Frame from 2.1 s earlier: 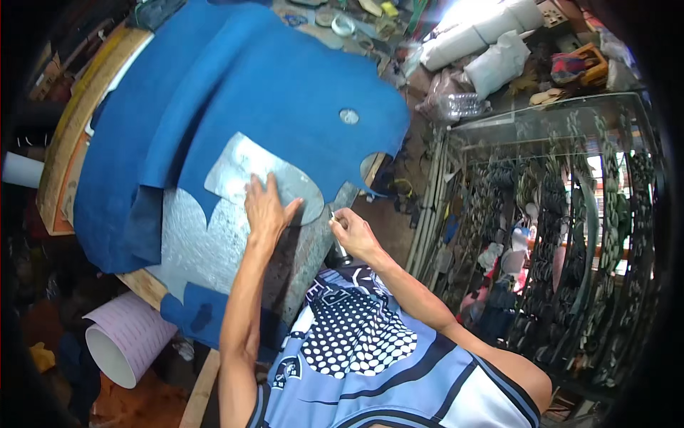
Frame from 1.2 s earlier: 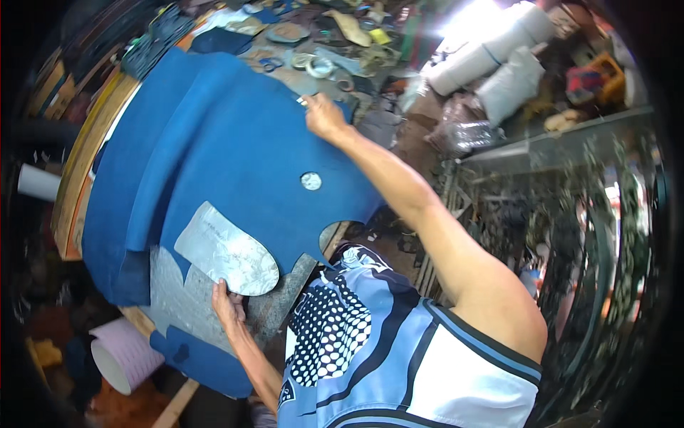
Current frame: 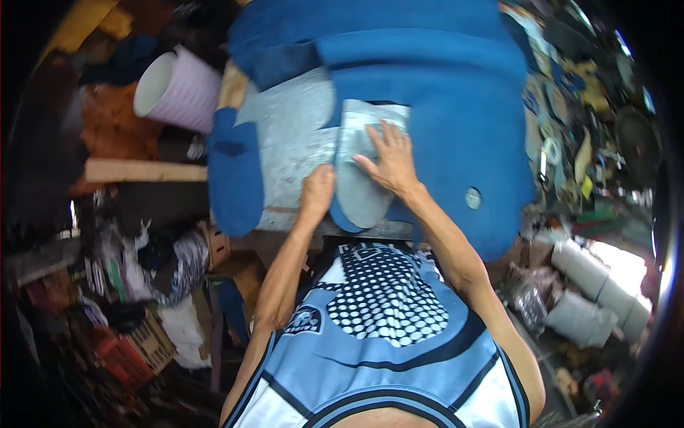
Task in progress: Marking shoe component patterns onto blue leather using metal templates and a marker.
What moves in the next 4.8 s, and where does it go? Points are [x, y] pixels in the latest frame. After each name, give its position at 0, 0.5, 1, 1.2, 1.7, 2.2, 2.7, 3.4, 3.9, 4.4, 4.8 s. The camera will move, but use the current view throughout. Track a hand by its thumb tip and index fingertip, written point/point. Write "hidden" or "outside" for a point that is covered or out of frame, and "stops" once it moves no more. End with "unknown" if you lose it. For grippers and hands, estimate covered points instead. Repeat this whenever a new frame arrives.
metal template with tan labelled back: [369, 163] [353, 181] [329, 228] stops
white marker pen: hidden hidden hidden hidden hidden hidden hidden [533, 135] [566, 135] [466, 199] [485, 197]
plain blue leather cutout pair: [340, 214] [250, 177] [253, 178] [254, 176] [245, 178] [297, 127] [332, 159] [317, 175] [351, 165] stops
blue leather cutout pair with dark stain: [235, 177] [235, 177] [236, 179] [236, 181] [237, 183] [392, 147] [435, 172] stops
left hand: [330, 169]/[331, 171] [219, 182]/[220, 182] [217, 192]/[216, 192] [223, 188]/[214, 183] [222, 180]/[217, 175] [260, 144]/[255, 122] [303, 161]/[302, 144] [291, 174]/[286, 155] [401, 228]/[395, 193] [409, 239]/[408, 204] [419, 237]/[416, 206]
right hand: [358, 156]/[370, 126] [372, 165]/[379, 140] [307, 183]/[311, 160] [270, 169]/[284, 155] [262, 172]/[267, 166] [433, 147]/[436, 129] [448, 180]/[457, 168] [537, 140]/[540, 140] [562, 135]/[559, 136] [464, 200]/[460, 200] [477, 196]/[471, 193]

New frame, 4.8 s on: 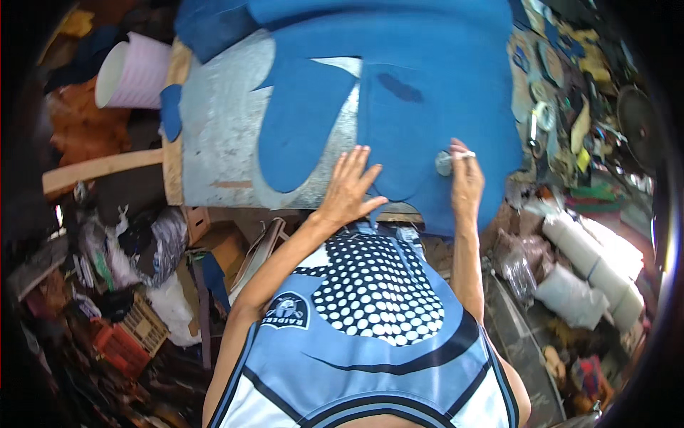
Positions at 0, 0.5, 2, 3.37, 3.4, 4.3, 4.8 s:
white marker pen: [462, 155] [417, 159] [415, 155] [450, 145] [432, 142] [338, 140] [311, 150]
left hand: [384, 201]/[378, 165] [380, 198]/[374, 164] [382, 197]/[377, 166] [370, 173]/[365, 164] [363, 176]/[356, 165] [284, 177]/[278, 170] [253, 165]/[254, 163]
right hand: [452, 153]/[445, 150] [407, 156]/[407, 151] [406, 155]/[405, 152] [444, 139]/[439, 131] [420, 138]/[414, 130] [321, 140]/[318, 140] [305, 151]/[305, 149]

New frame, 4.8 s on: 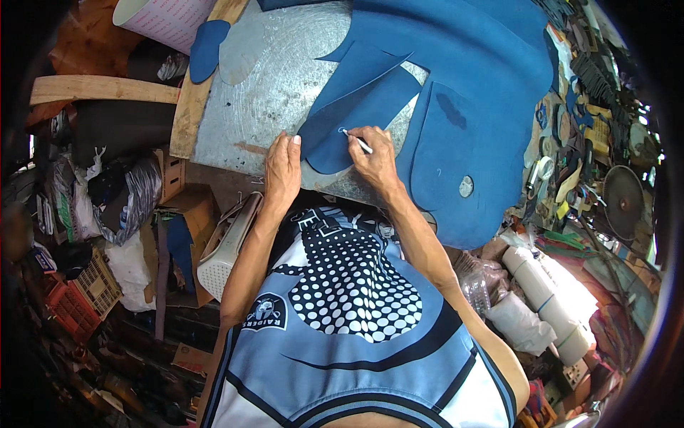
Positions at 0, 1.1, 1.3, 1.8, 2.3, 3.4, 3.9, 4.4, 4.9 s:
white marker pen: [358, 141] [453, 165] [456, 177] [401, 159] [434, 159] hidden hidden hidden [419, 169]
plain blue leather cutout pair: [353, 112] [346, 109] [358, 110] [370, 111] [389, 115] [360, 108] [369, 115] stops
blue leather cutout pair with dark stain: [444, 147] [431, 145] [437, 153] [369, 116] [387, 120] [358, 113] [367, 121] [367, 121] [364, 115]
left hand: [296, 137]/[290, 135] [327, 96]/[315, 78] [342, 93]/[335, 79] [371, 89]/[374, 76] [373, 111]/[394, 100] [386, 119]/[408, 107] [363, 115]/[377, 104] [342, 110]/[360, 99] [356, 86]/[367, 76]
right hand: [353, 140]/[352, 138] [451, 157]/[457, 149] [452, 164]/[456, 152] [393, 150]/[399, 134] [421, 151]/[452, 133] [407, 143]/[417, 123] [408, 145]/[426, 119] [401, 138]/[413, 121] [453, 175]/[438, 156]

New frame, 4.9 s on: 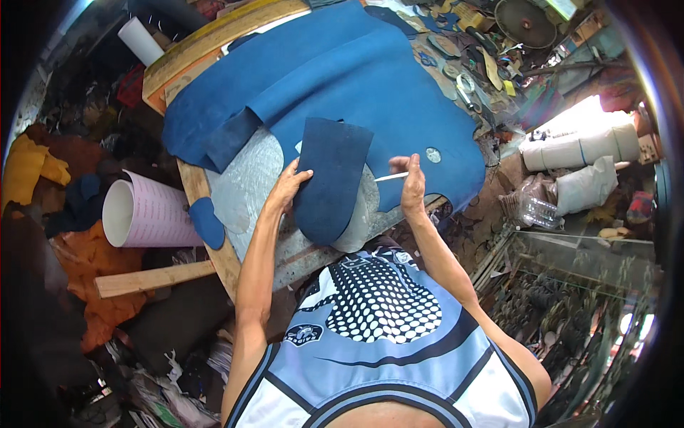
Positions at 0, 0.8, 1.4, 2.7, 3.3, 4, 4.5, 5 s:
metal template with tan labelled back: [361, 209] [361, 209] [361, 209] [361, 209] [361, 209] [361, 209] [361, 209] [341, 191]
white marker pen: [391, 177] [342, 200] [415, 146] [406, 30] [406, 33] [468, 71] hidden hidden
plain blue leather cutout pair: [331, 180] [328, 180] [373, 114] [386, 17] [388, 18] [394, 21] stops
blue leather cutout pair with dark stain: [331, 182] [328, 182] [374, 115] [386, 18] [389, 19] [395, 23] stops
left hand: [311, 171]/[311, 160] [314, 175]/[309, 166] [350, 125]/[342, 112] [407, 104]/[388, 89] [407, 105]/[387, 91] [406, 96]/[387, 81] [442, 180]/[427, 159] [348, 265]/[340, 244]
right hand: [410, 157]/[393, 158] [339, 198]/[337, 199] [404, 145]/[400, 136] [397, 33]/[397, 30] [399, 34]/[401, 31] [474, 76]/[475, 74] [434, 157]/[429, 145] [377, 216]/[370, 205]

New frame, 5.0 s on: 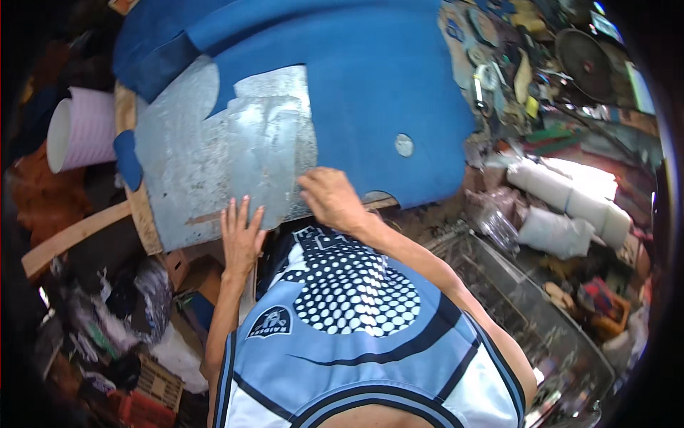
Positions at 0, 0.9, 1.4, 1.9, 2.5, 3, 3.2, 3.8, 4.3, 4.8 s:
metal template with tan labelled back: [264, 163] [283, 126] [444, 128] [470, 213] [403, 338] hidden hidden hidden hidden hidden
left hand: [265, 232]/[261, 208] [161, 117]/[178, 96] [374, 170]/[365, 154] [379, 193]/[392, 170] [372, 173]/[394, 148] [372, 163]/[397, 138] [355, 167]/[374, 135] unknown
right hand: [308, 195]/[303, 180] [355, 175]/[342, 149] [420, 174]/[415, 150] [426, 235]/[439, 226] [387, 336]/[389, 332] [351, 263]/[346, 258] [355, 238]/[354, 234] [425, 229]/[422, 224] [468, 92]/[461, 91] [463, 76]/[456, 78]

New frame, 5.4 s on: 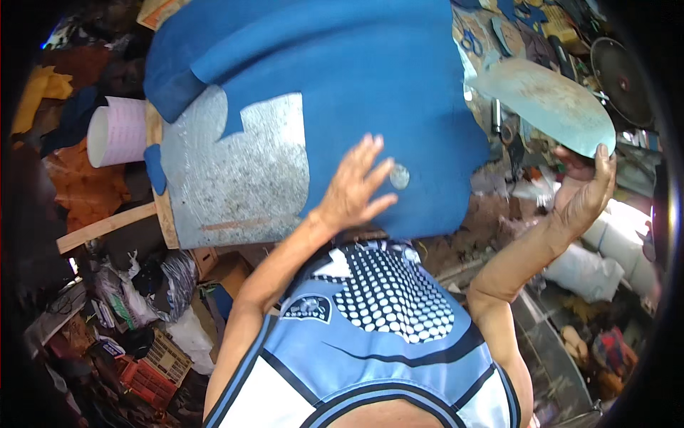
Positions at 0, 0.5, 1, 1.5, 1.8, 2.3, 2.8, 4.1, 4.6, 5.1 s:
silver utility knife: [496, 116] [496, 116] [496, 116] [496, 116] [496, 116] [496, 116] [496, 116] [496, 116] [500, 99] [500, 124]
grey metal template with black writing: [547, 104] [293, 127] [340, 158] stops
left hand: [393, 198]/[393, 159] [290, 113]/[300, 100] [316, 158]/[297, 123] [322, 169]/[310, 134] [322, 171]/[309, 135] [323, 174]/[311, 135] [324, 172]/[312, 135] [315, 171]/[312, 145] [302, 172]/[306, 153] [309, 167]/[317, 153]
right hand: [603, 148]/[592, 128] [381, 160]/[407, 125] [380, 190]/[396, 168] [376, 194]/[390, 170] [373, 194]/[389, 167] [377, 194]/[391, 170] [377, 192]/[392, 168] [376, 193]/[388, 167] [494, 106]/[501, 102] [499, 121]/[500, 108]

